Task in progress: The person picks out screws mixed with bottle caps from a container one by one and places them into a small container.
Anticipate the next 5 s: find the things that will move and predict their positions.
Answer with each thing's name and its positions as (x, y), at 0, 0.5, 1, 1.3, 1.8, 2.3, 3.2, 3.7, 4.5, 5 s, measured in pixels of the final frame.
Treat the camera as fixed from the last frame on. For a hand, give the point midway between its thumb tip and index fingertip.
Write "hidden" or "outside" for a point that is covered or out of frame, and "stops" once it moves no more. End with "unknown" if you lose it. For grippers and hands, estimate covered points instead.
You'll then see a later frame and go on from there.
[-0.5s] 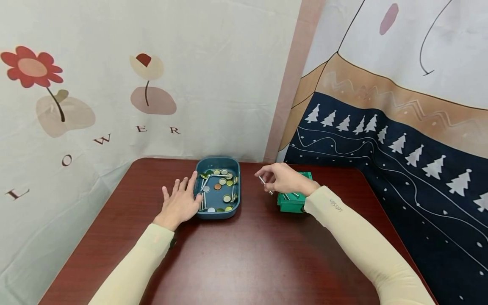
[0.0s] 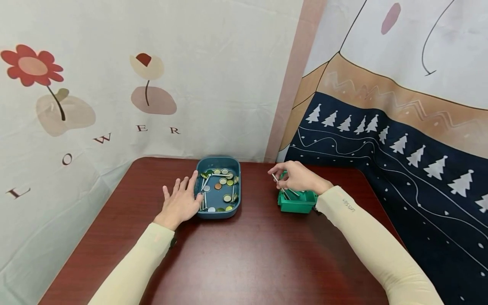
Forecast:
long silver screw: (279, 184) (287, 181) (293, 184) (292, 186) (290, 188) (291, 190) (290, 189) (292, 191) hidden hidden
right hand: (267, 181) (275, 180) (282, 181) (283, 184) (282, 188) (282, 189) (284, 186) (280, 180) (248, 178) (220, 181)

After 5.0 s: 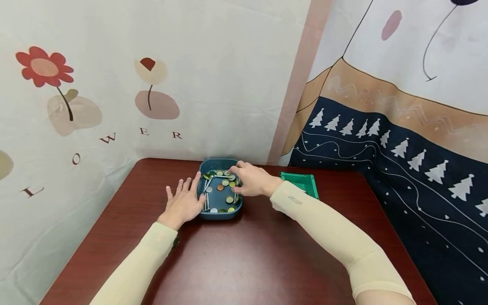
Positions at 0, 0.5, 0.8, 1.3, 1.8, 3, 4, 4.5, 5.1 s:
long silver screw: (207, 185) hidden hidden hidden hidden (218, 192) (226, 194) (229, 193) (237, 190)
right hand: (222, 182) (200, 188) (200, 190) (207, 191) (210, 193) (202, 195) (211, 193) (215, 191) (222, 188)

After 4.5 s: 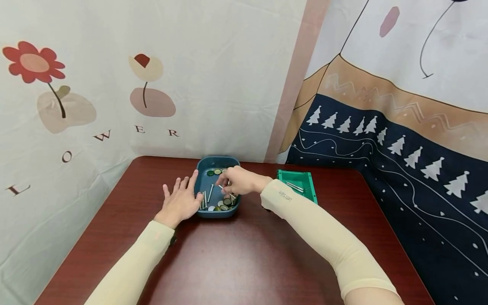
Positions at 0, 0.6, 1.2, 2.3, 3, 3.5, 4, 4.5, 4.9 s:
long silver screw: (226, 191) (234, 188) (245, 188) (271, 183) (288, 180) (292, 185) (292, 188) stops
right hand: (212, 189) (219, 187) (231, 185) (257, 181) (275, 176) (280, 180) (280, 183) (279, 185) (280, 181)

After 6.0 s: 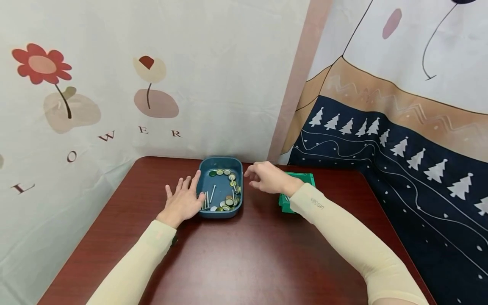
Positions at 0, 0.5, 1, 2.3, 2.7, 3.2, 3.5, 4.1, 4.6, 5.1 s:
long silver screw: (213, 193) (213, 193) hidden hidden (222, 203) (225, 197) (227, 190) (232, 191) (237, 189) (246, 188)
right hand: (240, 181) (215, 193) (207, 197) (218, 206) (216, 204) (218, 197) (217, 192) (222, 192) (228, 192) (233, 185)

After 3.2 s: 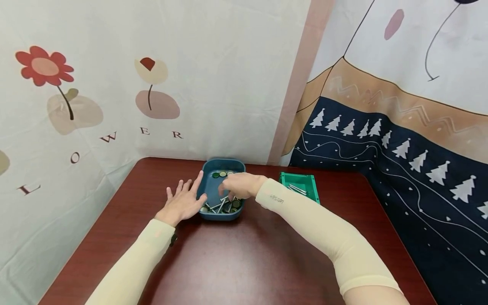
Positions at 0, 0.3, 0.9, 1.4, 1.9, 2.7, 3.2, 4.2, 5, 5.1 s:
long silver screw: (226, 198) (228, 192) (233, 192) (238, 191) (247, 189) (264, 188) (279, 186) (297, 187) (295, 191) (295, 193)
right hand: (218, 198) (217, 193) (223, 193) (228, 193) (234, 186) (252, 186) (267, 184) (286, 184) stops

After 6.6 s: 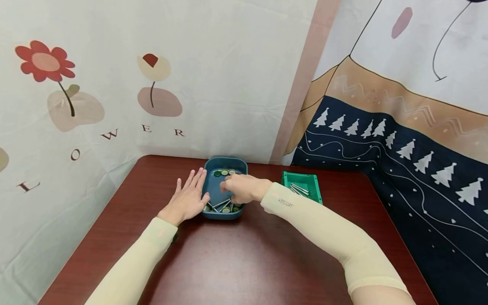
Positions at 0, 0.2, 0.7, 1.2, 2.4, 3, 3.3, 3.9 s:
long silver screw: (221, 203) (221, 203) (219, 204) (219, 206) (221, 194) (229, 191) (235, 191) (254, 189)
right hand: (220, 198) (217, 202) (211, 203) (216, 205) (211, 195) (218, 191) (224, 191) (242, 189)

